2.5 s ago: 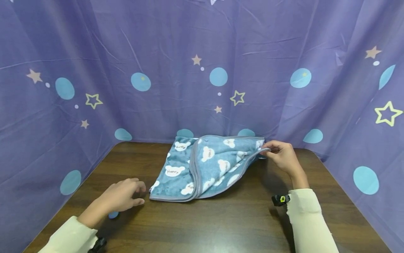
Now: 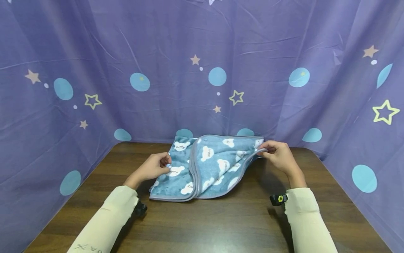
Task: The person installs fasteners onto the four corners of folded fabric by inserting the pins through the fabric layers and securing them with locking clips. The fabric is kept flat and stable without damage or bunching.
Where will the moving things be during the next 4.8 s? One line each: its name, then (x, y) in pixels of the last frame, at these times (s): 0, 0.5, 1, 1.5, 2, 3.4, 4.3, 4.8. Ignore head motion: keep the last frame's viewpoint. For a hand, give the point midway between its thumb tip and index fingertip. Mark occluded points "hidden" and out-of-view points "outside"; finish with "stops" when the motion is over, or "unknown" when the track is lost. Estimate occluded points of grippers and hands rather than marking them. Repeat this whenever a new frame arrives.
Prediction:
light blue round fastener: (169, 166) (194, 156) (216, 150) (235, 146) (243, 147) (246, 152) (261, 165) (270, 180)
left hand: (165, 167) (189, 156) (212, 151) (231, 146) (238, 146) (241, 152) (191, 157) (167, 166)
right hand: (255, 152) (253, 153) (249, 156) (248, 155) (246, 155) (247, 156) (264, 169) (276, 182)

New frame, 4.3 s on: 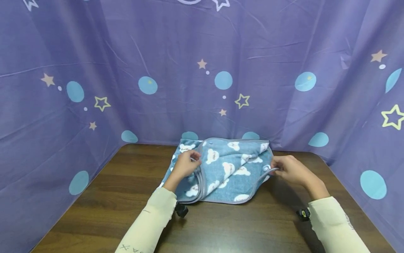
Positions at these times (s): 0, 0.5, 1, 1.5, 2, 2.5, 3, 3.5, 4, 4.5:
light blue round fastener: (266, 168) (275, 183) (278, 190) stops
left hand: (196, 159) (172, 167) (164, 175) stops
right hand: (269, 172) (282, 186) (285, 198) (285, 206) (266, 189) (229, 164) (211, 148) (198, 148) (197, 151) (196, 151)

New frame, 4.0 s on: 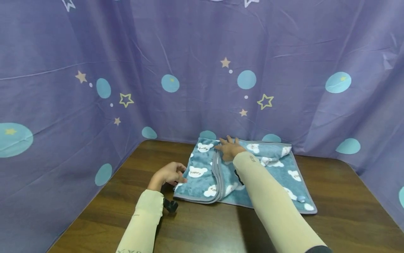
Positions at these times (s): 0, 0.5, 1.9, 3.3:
right hand: (215, 151) (214, 151) (232, 146) (298, 206)

